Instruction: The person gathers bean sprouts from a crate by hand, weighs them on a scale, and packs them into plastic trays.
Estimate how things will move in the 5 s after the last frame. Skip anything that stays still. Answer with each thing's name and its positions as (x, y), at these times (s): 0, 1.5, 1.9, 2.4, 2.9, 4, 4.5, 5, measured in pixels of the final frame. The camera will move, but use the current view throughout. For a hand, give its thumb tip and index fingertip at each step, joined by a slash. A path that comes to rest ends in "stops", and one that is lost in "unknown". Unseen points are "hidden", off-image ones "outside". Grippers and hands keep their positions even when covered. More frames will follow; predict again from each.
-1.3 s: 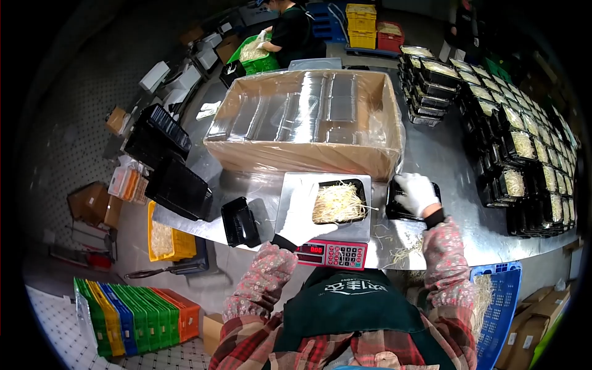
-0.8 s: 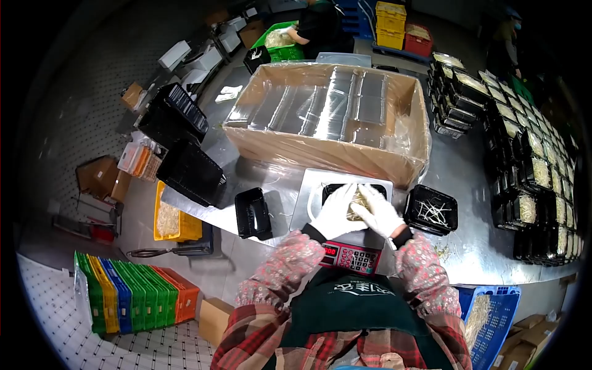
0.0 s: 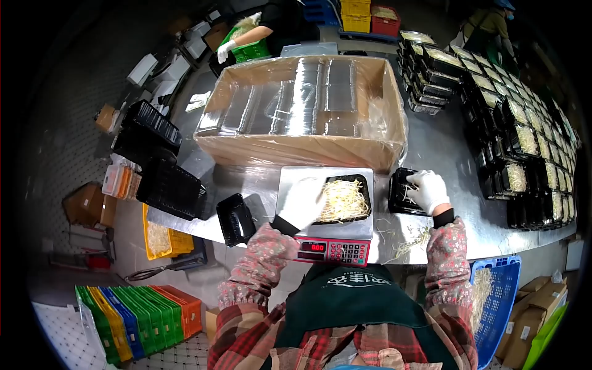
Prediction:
black tray filled with bean sprouts: (340, 200) (339, 209) (337, 201) (334, 201) (350, 200) (524, 172) stops
clear plastic lid: hidden (344, 171) (337, 194) (334, 195) (348, 196) (526, 170) stops
black tray with a few sprouts: (412, 192) (412, 192) (412, 192) (412, 192) (412, 192) (412, 192) (419, 183) (412, 176)
left hand: (319, 196)/(322, 179) (310, 197)/(307, 185) (307, 185)/(300, 176) (306, 187)/(306, 181) (319, 220)/(316, 217) (405, 206)/(405, 193) (421, 205)/(421, 195) (485, 290)/(498, 279)
right hand: (410, 192)/(409, 180) (383, 168)/(392, 125) (361, 179)/(363, 169) (356, 178)/(355, 177) (380, 216)/(387, 215) (521, 217)/(518, 215) (471, 362)/(471, 359) (477, 336)/(480, 339)

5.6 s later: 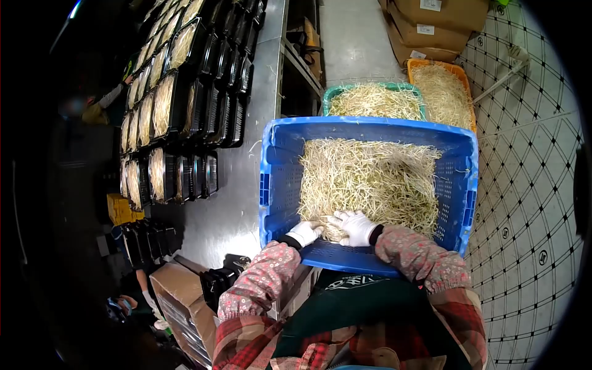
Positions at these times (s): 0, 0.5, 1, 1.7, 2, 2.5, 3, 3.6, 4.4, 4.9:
bunch of bean sprouts: (329, 228) (333, 196) (331, 191) (336, 215) (339, 197) (339, 200) (347, 183) (367, 183) (340, 209) (344, 184)
left hand: (323, 228)/(322, 225) (329, 209)/(331, 199) (330, 198)/(324, 186) (324, 235)/(325, 191) (329, 213)/(321, 180) (329, 209)/(322, 202) (334, 228)/(348, 200) (350, 195)/(347, 185) (327, 199)/(344, 197) (285, 232)/(296, 221)
right hand: (343, 239)/(331, 216) (338, 209)/(332, 197) (332, 201)/(333, 185) (353, 237)/(341, 194) (355, 213)/(345, 180) (358, 204)/(346, 185) (365, 188)/(352, 165) (395, 176)/(386, 163) (345, 232)/(345, 189) (356, 199)/(360, 159)

